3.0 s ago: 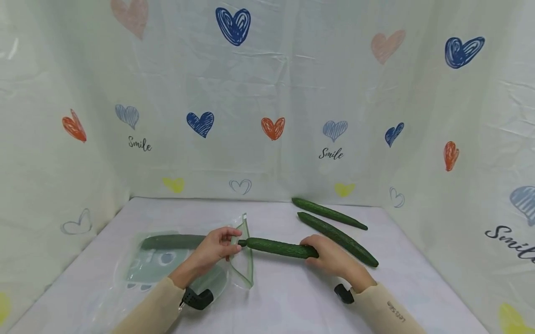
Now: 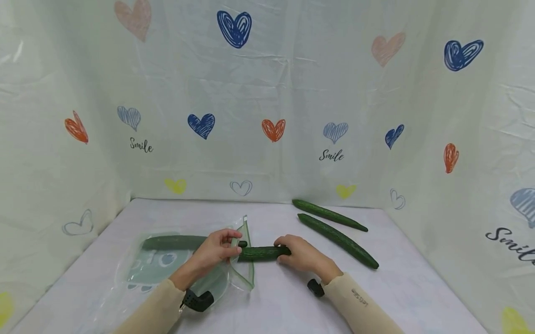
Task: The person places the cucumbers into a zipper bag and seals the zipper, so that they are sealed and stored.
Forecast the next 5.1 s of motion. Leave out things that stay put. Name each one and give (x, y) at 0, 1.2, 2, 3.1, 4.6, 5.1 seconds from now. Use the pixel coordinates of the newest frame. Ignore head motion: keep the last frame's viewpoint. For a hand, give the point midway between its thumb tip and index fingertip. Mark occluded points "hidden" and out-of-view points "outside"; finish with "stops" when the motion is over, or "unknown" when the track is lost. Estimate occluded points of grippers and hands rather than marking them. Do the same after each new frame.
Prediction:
green cucumber: (244, 254) (218, 255) (216, 254) (188, 256) stops
right hand: (273, 256) (251, 255) (263, 253) (240, 256) (283, 245) (314, 240)

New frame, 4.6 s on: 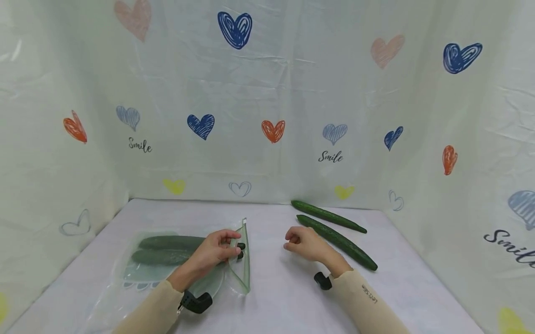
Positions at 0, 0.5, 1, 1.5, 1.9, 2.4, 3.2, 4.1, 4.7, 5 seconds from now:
green cucumber: (339, 240) (339, 240) (339, 239) (338, 238) (334, 238) (304, 239) (278, 259) (249, 260) (248, 264) (245, 265)
right hand: (282, 246) (313, 241) (329, 238) (333, 239) (329, 238) (301, 242) (281, 262) (244, 265) (245, 267) (265, 270)

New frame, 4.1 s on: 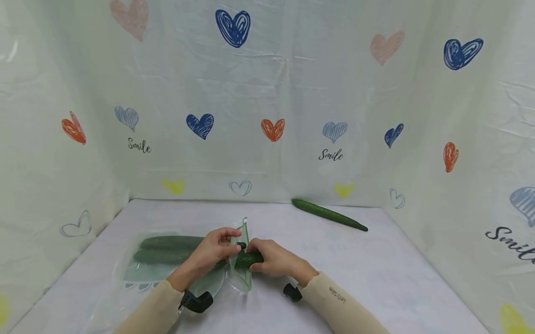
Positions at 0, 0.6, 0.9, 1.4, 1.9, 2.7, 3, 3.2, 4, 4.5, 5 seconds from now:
green cucumber: (249, 260) (248, 264) (246, 265) (245, 265) (231, 265) (193, 270) (190, 271) (189, 271) (183, 272) stops
right hand: (244, 264) (246, 266) (266, 269) (283, 271) (271, 268) (243, 268) (243, 268) (245, 271) (240, 271) (238, 271) (243, 269)

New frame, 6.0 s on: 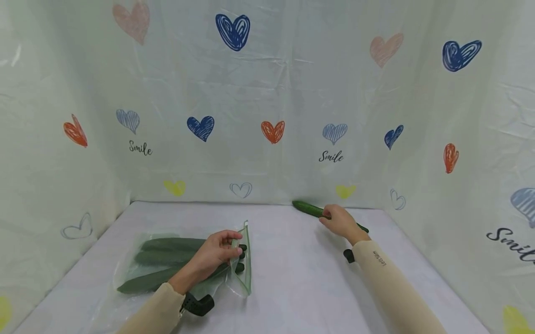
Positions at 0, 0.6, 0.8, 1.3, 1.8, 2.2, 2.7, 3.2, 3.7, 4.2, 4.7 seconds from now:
green cucumber: (330, 216) (330, 216) (329, 216) (327, 221) (326, 222) (325, 222) (307, 224) (296, 252) (276, 271) (248, 274) (244, 278)
right hand: (319, 219) (334, 219) (335, 220) (328, 222) (323, 224) (322, 223) (305, 228) (296, 256) (279, 276) (253, 279) (249, 283)

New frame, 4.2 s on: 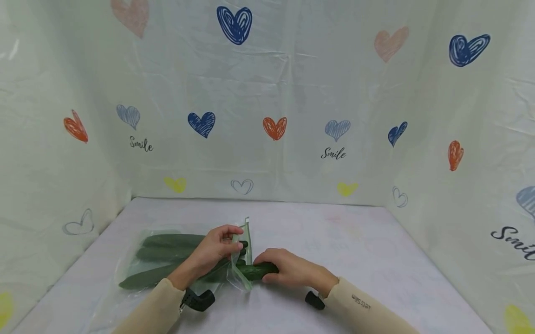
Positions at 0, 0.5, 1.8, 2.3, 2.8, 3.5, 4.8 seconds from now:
green cucumber: (249, 272) (245, 276) (243, 277) (218, 280) (209, 283) (202, 283) (174, 291)
right hand: (254, 276) (251, 280) (288, 276) (264, 279) (260, 280) (258, 277) (238, 275)

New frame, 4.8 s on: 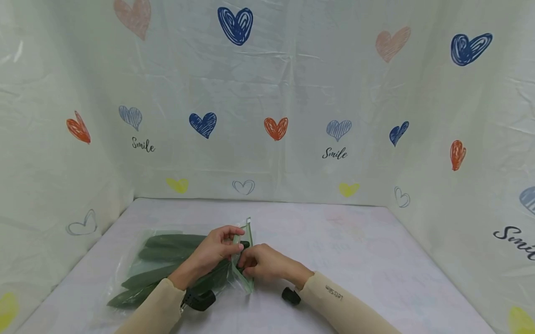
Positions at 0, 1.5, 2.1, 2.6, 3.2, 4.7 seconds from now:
left hand: (241, 244) (244, 249) (243, 247) (232, 232) (235, 220) (243, 221)
right hand: (239, 275) (261, 253) (258, 239) (253, 229) (246, 221) (246, 224)

